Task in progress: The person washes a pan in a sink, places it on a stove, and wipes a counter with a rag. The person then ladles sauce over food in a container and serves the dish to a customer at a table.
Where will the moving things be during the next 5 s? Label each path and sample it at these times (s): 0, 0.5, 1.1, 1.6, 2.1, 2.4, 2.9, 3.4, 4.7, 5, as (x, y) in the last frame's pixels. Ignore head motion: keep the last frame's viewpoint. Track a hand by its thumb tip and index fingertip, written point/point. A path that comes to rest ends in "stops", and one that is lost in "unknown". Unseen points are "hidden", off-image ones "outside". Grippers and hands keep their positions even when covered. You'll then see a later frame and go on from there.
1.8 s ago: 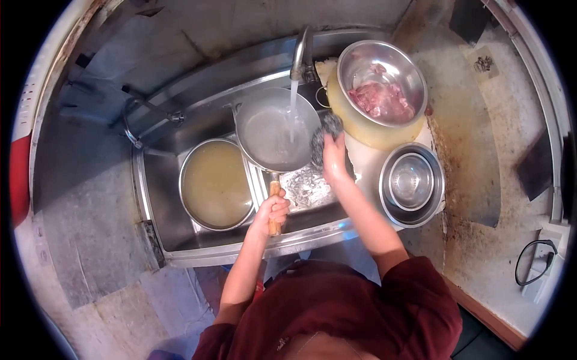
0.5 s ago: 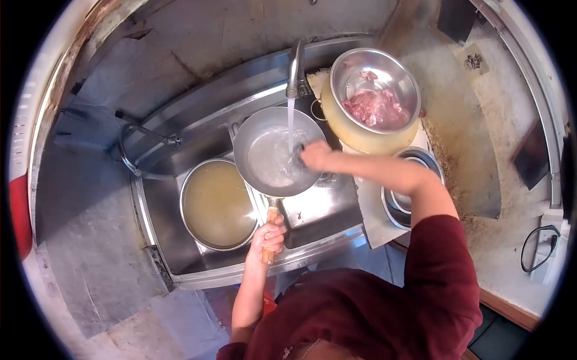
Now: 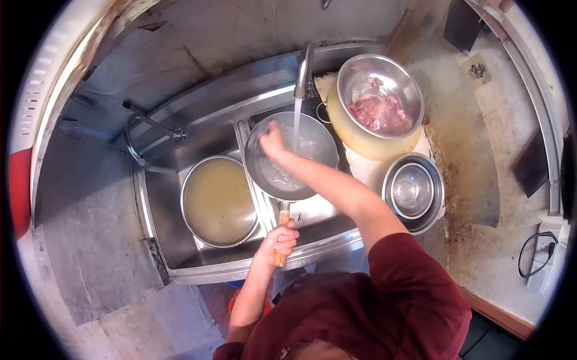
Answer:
metal pan with wooden handle: (292, 157) (289, 160) (288, 153) (281, 153) (277, 158) (275, 159) (281, 155) (268, 148) (221, 162) (217, 165)
steel wool scrubber: (265, 139) (268, 129) (254, 166) (303, 171) (279, 145) (248, 142) (266, 179) (351, 164) (385, 147) (385, 147)
left hand: (288, 230)/(286, 225) (282, 232)/(282, 227) (285, 231)/(283, 228) (275, 230)/(274, 226) (275, 235)/(274, 230) (274, 237)/(272, 232) (278, 231)/(277, 226) (289, 221)/(283, 217) (266, 243)/(260, 241) (240, 244)/(233, 243)
right hand: (258, 137)/(264, 128) (275, 137)/(276, 134) (257, 169)/(255, 160) (304, 174)/(304, 168) (283, 150)/(280, 145) (258, 147)/(250, 144) (266, 180)/(263, 178) (356, 167)/(351, 161) (308, 90)/(306, 95) (310, 88)/(307, 92)

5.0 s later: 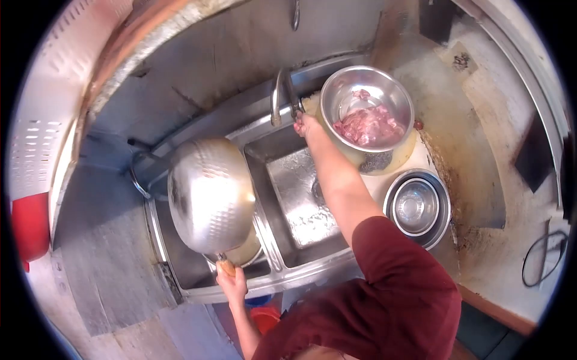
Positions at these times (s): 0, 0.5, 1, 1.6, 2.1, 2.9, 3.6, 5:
metal pan with wooden handle: (211, 195) (235, 212) (406, 334) outside hidden hidden hidden hidden
left hand: (236, 265)/(230, 265) (227, 278)/(220, 271) outside/(366, 357) outside unknown
right hand: (298, 110)/(295, 114) (316, 211)/(325, 192) outside outside outside outside unknown

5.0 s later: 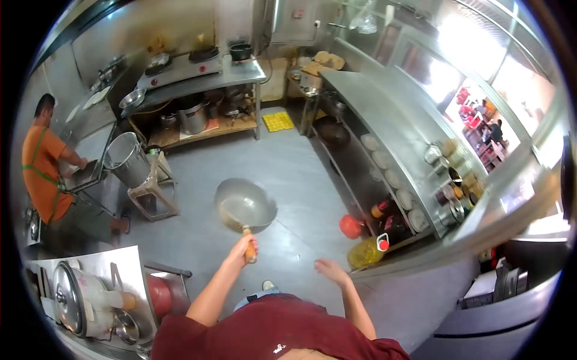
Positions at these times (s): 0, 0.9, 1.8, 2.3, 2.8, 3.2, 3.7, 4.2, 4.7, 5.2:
metal pan with wooden handle: (245, 205) (216, 93) (203, 41) (203, 46) (204, 45) (204, 45) hidden hidden hidden hidden
gray-beige rag: hidden (434, 147) (434, 147) (434, 147) (434, 147) (434, 147) (434, 147) (434, 147) (437, 149) (413, 135)
left hand: (254, 238)/(253, 241) (241, 93)/(243, 99) (197, 93)/(195, 97) (195, 88)/(193, 91) (204, 94)/(202, 98) (251, 78)/(251, 80) (338, 107)/(340, 109) (422, 128)/(420, 129) (437, 148)/(432, 148) (410, 130)/(414, 135)
right hand: (318, 265)/(317, 264) (242, 95)/(241, 98) (209, 41)/(210, 42) (218, 41)/(214, 45) (264, 121)/(268, 121) (265, 140)/(264, 146) (271, 212)/(269, 213) (320, 179)/(317, 180) (338, 161)/(334, 162) (391, 142)/(396, 153)

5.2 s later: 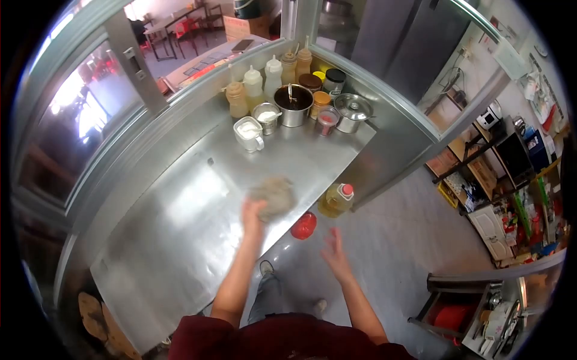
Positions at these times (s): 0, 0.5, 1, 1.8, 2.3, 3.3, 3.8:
gray-beige rag: (272, 196) (415, 272) outside (357, 303) (386, 293) (445, 337) (429, 291)
left hand: (262, 203)/(261, 191) (383, 293)/(379, 280) (347, 276)/(348, 272) (406, 189)/(405, 185) (380, 249)/(382, 239) (437, 345)/(455, 332) (440, 285)/(441, 284)
right hand: (324, 249)/(334, 231) (412, 275)/(414, 264) outside/(338, 358) (378, 295)/(356, 295) (417, 282)/(393, 277) (395, 241)/(398, 236) (465, 215)/(461, 213)

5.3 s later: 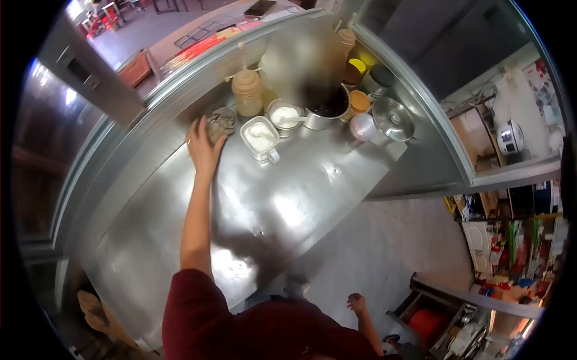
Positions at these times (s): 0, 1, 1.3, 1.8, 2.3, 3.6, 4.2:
left hand: (222, 135)/(209, 118) (314, 201)/(308, 190) (371, 315)/(370, 310) (364, 331)/(362, 328) outside (427, 335)/(424, 334) (415, 347)/(414, 343)
right hand: (350, 296)/(348, 297) (319, 351)/(315, 352) outside outside outside outside outside

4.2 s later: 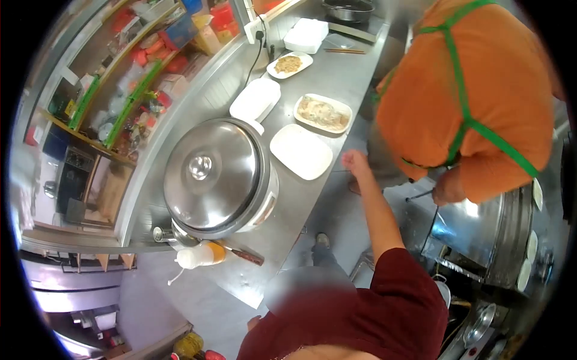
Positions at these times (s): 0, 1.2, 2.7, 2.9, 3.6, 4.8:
white container of rice noodle rolls: (323, 113) (346, 143) (197, 312) (196, 320) (188, 316) (191, 319)
round steel cooker lid: (212, 175) (212, 175) (205, 182) (187, 167) (216, 120) (173, 141)
left hand: (263, 317)/(259, 314) (250, 291)/(257, 288) (228, 357)/(208, 344) outside/(211, 351) outside/(205, 348) outside/(211, 352)
right hand: (350, 148)/(347, 150) (388, 164)/(388, 148) (193, 177)/(192, 164) (177, 154)/(174, 139) (214, 106)/(208, 111) (190, 100)/(191, 102)

